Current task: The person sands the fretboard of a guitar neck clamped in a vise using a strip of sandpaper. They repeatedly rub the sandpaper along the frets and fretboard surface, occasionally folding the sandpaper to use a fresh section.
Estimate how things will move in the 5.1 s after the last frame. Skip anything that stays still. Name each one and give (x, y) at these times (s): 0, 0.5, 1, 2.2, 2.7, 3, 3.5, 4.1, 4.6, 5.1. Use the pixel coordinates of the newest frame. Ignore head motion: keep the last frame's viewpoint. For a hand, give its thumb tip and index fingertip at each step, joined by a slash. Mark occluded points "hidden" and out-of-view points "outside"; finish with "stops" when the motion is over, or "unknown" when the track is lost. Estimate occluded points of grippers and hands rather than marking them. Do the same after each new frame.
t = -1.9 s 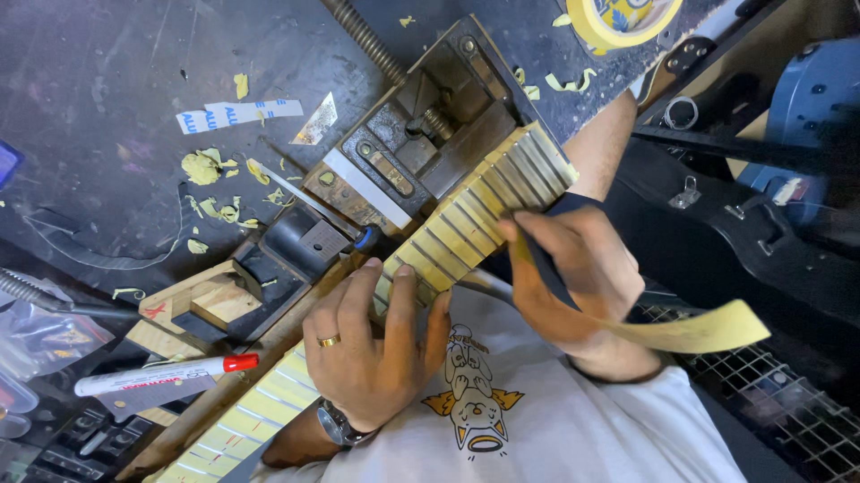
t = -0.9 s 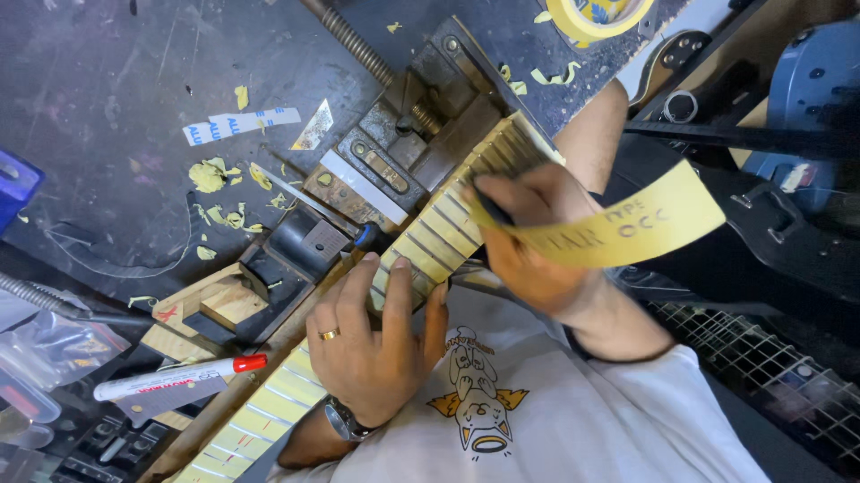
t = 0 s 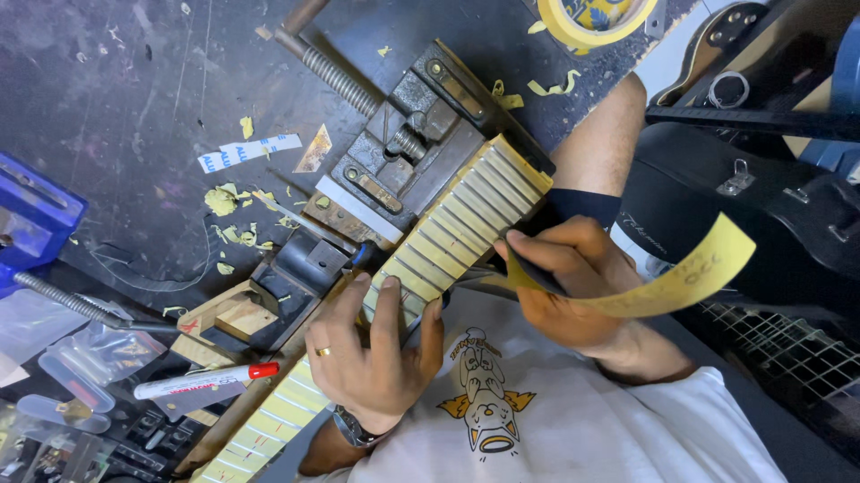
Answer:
yellow-backed sandpaper strip: (632, 303) (595, 253) (494, 169) (646, 287) (714, 285) (717, 305) (671, 332) (622, 427) (634, 421) (636, 437)
left hand: (434, 301)/(389, 282) (435, 300)/(393, 281) (432, 300)/(389, 281) (435, 299)/(392, 279) (447, 295)/(397, 279) (454, 294)/(404, 288) (452, 308)/(400, 298) (511, 448)/(510, 426) (510, 443)/(508, 408) (504, 440)/(495, 407)
right hand: (507, 247)/(515, 236) (504, 234)/(492, 223) (445, 230)/(501, 223) (512, 229)/(519, 216) (549, 233)/(566, 225) (552, 261)/(569, 244) (525, 331)/(534, 325) (521, 445)/(522, 423) (521, 431)/(519, 414) (522, 430)/(510, 414)

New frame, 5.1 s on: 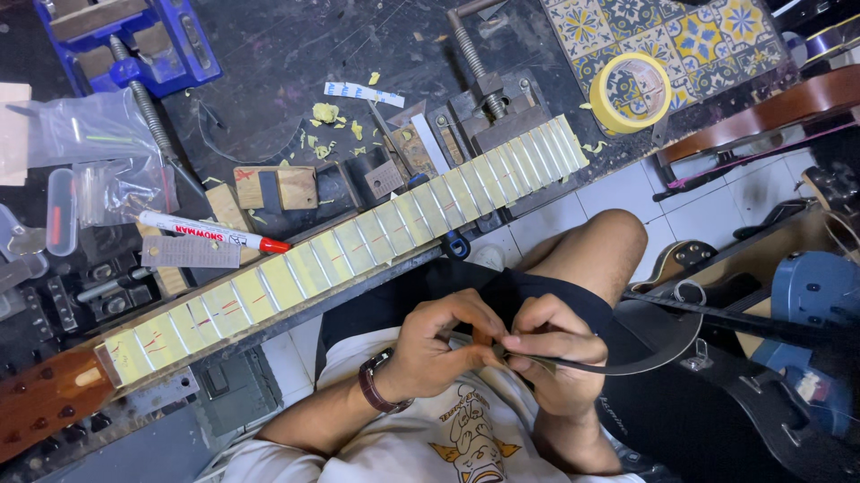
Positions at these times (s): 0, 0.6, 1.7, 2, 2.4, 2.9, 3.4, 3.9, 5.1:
yellow-backed sandpaper strip: (632, 368) (625, 381) (570, 284) (587, 269) (596, 261) (580, 266) (598, 280) (590, 269) (605, 352)
left hand: (495, 358)/(492, 334) (506, 337)/(511, 321) (514, 337)/(519, 332) (541, 327)/(535, 319) (539, 317)/(539, 320) (536, 329)/(529, 325) (520, 312)/(520, 312) (516, 321)/(523, 321) (522, 340)/(515, 319)
right hand: (514, 361)/(506, 343) (515, 335)/(518, 318) (553, 375)/(535, 344) (554, 342)/(545, 336) (537, 338)/(539, 317) (533, 351)/(536, 325) (532, 366)/(527, 334) (517, 388)/(533, 345) (577, 351)/(521, 326)

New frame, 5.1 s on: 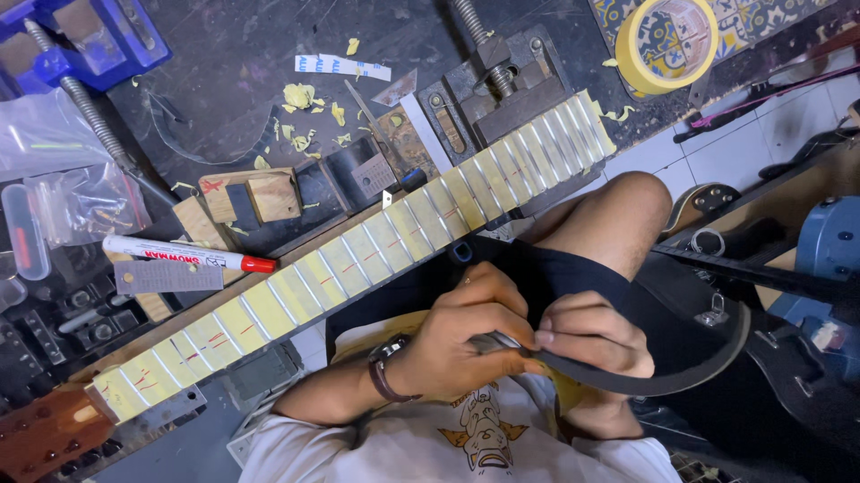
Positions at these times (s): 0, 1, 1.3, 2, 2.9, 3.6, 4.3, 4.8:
yellow-backed sandpaper strip: (638, 385) (621, 407) (635, 381) (624, 346) stops
left hand: (542, 371)/(533, 343) (498, 343)/(512, 339) (488, 363)/(480, 349) (434, 229)/(417, 219) (437, 226)/(420, 216) stops
right hand: (606, 386)/(540, 341) (523, 340)/(515, 333) (629, 391)/(523, 338) (502, 322)/(512, 300) (506, 321)/(514, 305) stops

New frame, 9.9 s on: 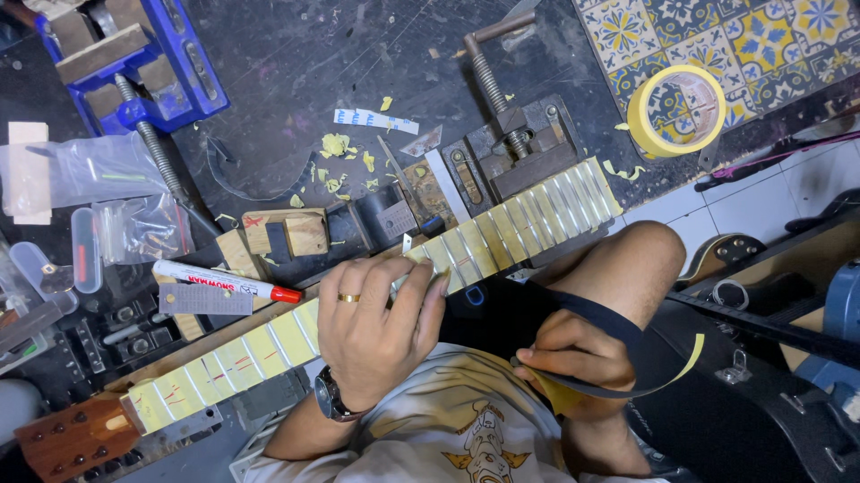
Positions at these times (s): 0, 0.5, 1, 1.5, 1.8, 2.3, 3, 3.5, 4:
yellow-backed sandpaper strip: (615, 393) (616, 393) (614, 390) (614, 389) (614, 389) (627, 382) (681, 323) (660, 336) (619, 239)
left hand: (442, 276)/(429, 269) (443, 275)/(429, 268) (444, 276)/(430, 269) (443, 275)/(429, 268) (442, 276)/(429, 269) (442, 276)/(428, 265) (465, 293)/(427, 254) (460, 291)/(430, 255) (455, 292)/(427, 260)
right hand: (511, 366)/(521, 358) (511, 364)/(521, 356) (509, 364)/(519, 356) (510, 363)/(520, 355) (511, 366)/(521, 357) (518, 353)/(529, 342) (557, 262)/(573, 257) (536, 261)/(550, 258) (505, 200)/(519, 199)

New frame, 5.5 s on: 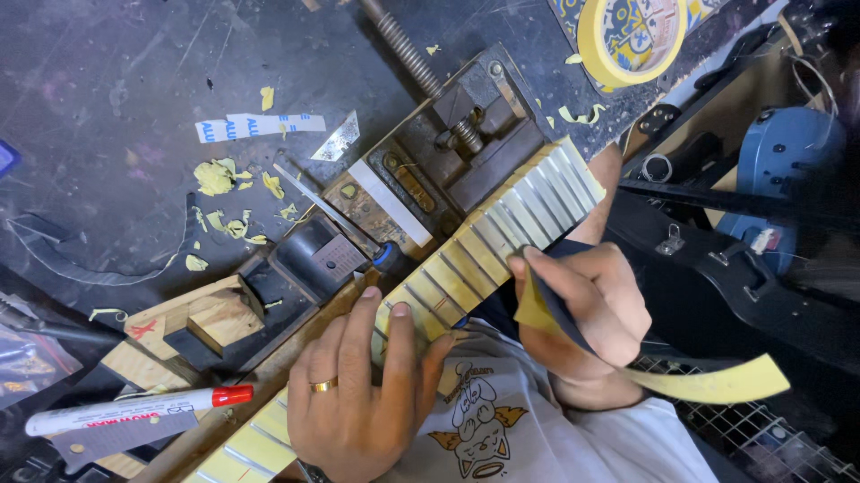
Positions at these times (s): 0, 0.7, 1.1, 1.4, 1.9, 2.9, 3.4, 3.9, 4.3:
yellow-backed sandpaper strip: (638, 378) (604, 247) (642, 378) (624, 269) (552, 234) (638, 360) (643, 388) (646, 290) (682, 381)
right hand: (515, 248)/(524, 255) (472, 214)/(478, 194) (521, 256)/(532, 254) (481, 215)/(487, 208) (475, 226)/(475, 196) (520, 282)/(519, 239) (526, 266)/(537, 267) (498, 243)/(516, 232) (529, 284)/(549, 283)

